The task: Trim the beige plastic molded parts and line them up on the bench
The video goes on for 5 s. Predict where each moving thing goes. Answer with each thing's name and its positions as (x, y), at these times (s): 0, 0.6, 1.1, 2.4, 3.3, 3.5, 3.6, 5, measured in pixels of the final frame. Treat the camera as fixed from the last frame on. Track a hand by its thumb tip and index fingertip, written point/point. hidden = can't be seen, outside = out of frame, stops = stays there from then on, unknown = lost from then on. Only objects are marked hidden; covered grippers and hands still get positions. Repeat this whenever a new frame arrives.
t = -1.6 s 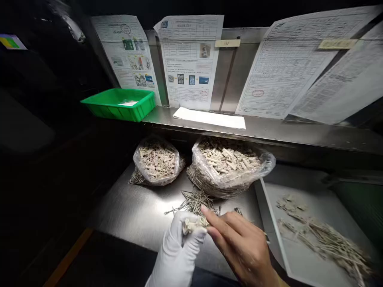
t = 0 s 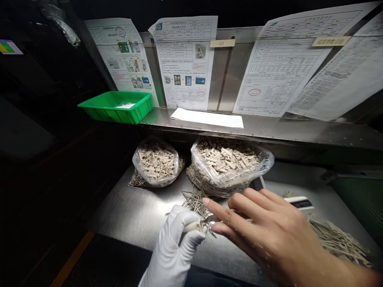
beige plastic molded part: (194, 227) (193, 232) (196, 232) (200, 225) (194, 225) (194, 224) (195, 224) (202, 221)
white-handled trimming knife: (263, 210) (267, 214) (233, 229) (217, 236) (232, 240) (247, 217) (249, 217) (213, 228)
left hand: (200, 226)/(204, 229) (196, 233)/(203, 233) (195, 231)/(203, 222) (198, 222)/(209, 235) (193, 225)/(201, 220) (190, 226)/(199, 220) (193, 227)/(201, 220) (204, 219)/(209, 207)
right hand: (216, 228)/(209, 204) (213, 217)/(227, 236) (214, 220)/(220, 226) (208, 218)/(214, 231) (210, 242)/(217, 227) (214, 226)/(209, 210) (213, 221)/(207, 211) (211, 242)/(200, 202)

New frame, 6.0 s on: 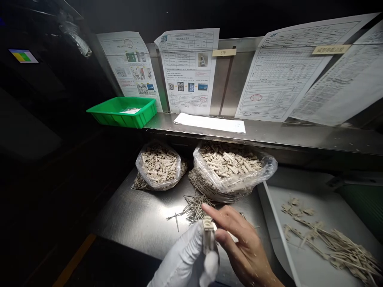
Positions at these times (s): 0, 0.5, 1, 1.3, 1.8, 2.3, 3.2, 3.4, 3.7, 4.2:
beige plastic molded part: (205, 227) (208, 232) (206, 224) (206, 225) (202, 228) (209, 224) (206, 221) (197, 219) (196, 224) hidden
white-handled trimming knife: hidden hidden hidden hidden (243, 224) (238, 218) (229, 209) (240, 210) (270, 201) (271, 204)
right hand: (219, 230)/(204, 205) (214, 232)/(202, 212) (218, 223)/(209, 200) (219, 224)/(211, 202) (215, 225)/(207, 203) (222, 225)/(210, 201) (222, 214)/(214, 192) (226, 213)/(211, 194) (220, 210)/(221, 211) (221, 217)/(225, 233)

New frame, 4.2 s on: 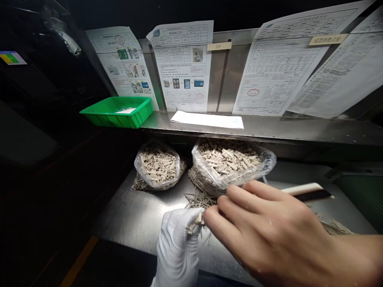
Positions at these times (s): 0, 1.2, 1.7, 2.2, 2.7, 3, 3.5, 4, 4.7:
beige plastic molded part: hidden (195, 230) (191, 225) (193, 232) (194, 239) (194, 239) (195, 236) (197, 226) (196, 224)
white-handled trimming knife: (272, 200) (238, 226) (229, 226) (230, 239) (228, 237) (234, 238) (235, 233) (222, 226) (228, 219)
right hand: (222, 216)/(227, 231) (221, 221)/(220, 227) (215, 226)/(206, 221) (212, 234)/(200, 224) (207, 233)/(216, 238) (211, 235)/(218, 237) (210, 232)/(219, 233) (209, 227)/(215, 226) (214, 216)/(214, 214)

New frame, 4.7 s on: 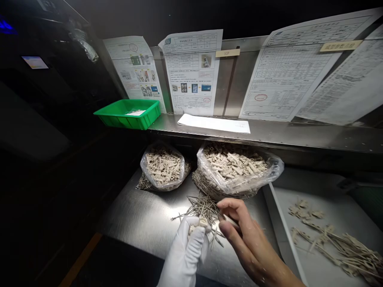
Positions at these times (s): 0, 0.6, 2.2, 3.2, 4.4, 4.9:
beige plastic molded part: (200, 226) (194, 231) hidden (197, 229) (202, 233) (204, 233)
white-handled trimming knife: (233, 224) (271, 224) (232, 225) (245, 233) (244, 233) (237, 231)
right hand: (219, 219)/(218, 217) (238, 226)/(218, 222) (211, 224)/(202, 210) (217, 232)/(207, 212) (215, 234)/(205, 211) (217, 223)/(215, 226)

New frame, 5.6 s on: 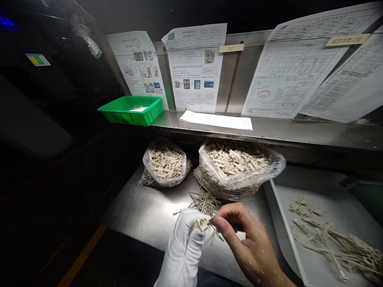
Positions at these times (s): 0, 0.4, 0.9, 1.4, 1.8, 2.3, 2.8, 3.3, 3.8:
beige plastic molded part: (200, 226) (202, 225) (209, 223) (204, 214) (202, 219) (201, 223) (208, 225) stops
white-handled trimming knife: (235, 227) (237, 221) (240, 221) (247, 207) (268, 200) (279, 214) (265, 192) stops
left hand: (200, 221)/(208, 221) (201, 222)/(209, 225) (208, 217)/(216, 233) (209, 213)/(210, 215) (211, 213)/(208, 221) (212, 217)/(207, 225) (220, 219)/(208, 234) (220, 218)/(210, 233) (221, 221)/(211, 235)
right hand: (216, 219)/(215, 223) (218, 219)/(217, 221) (219, 220)/(222, 228) (227, 198)/(227, 201) (236, 209)/(225, 210) (243, 221)/(222, 215) (246, 205)/(233, 218) (242, 214)/(232, 219) (243, 213)/(234, 222)

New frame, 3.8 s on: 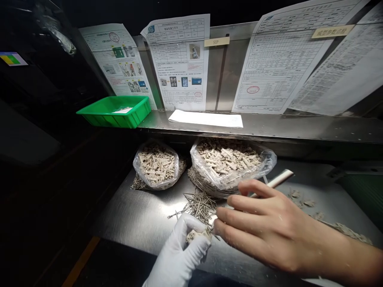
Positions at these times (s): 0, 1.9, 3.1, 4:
white-handled trimming knife: (254, 196) (251, 232) (234, 215) (219, 213)
beige plastic runner with molded parts: hidden (230, 213) (210, 218) (197, 211)
beige plastic molded part: hidden hidden (205, 240) (209, 233)
left hand: (210, 230)/(202, 244) (220, 225)/(219, 242) (198, 216)/(201, 234) unknown
right hand: (230, 225)/(223, 231) (237, 223)/(241, 230) (216, 208)/(220, 220) (206, 210)/(207, 225)

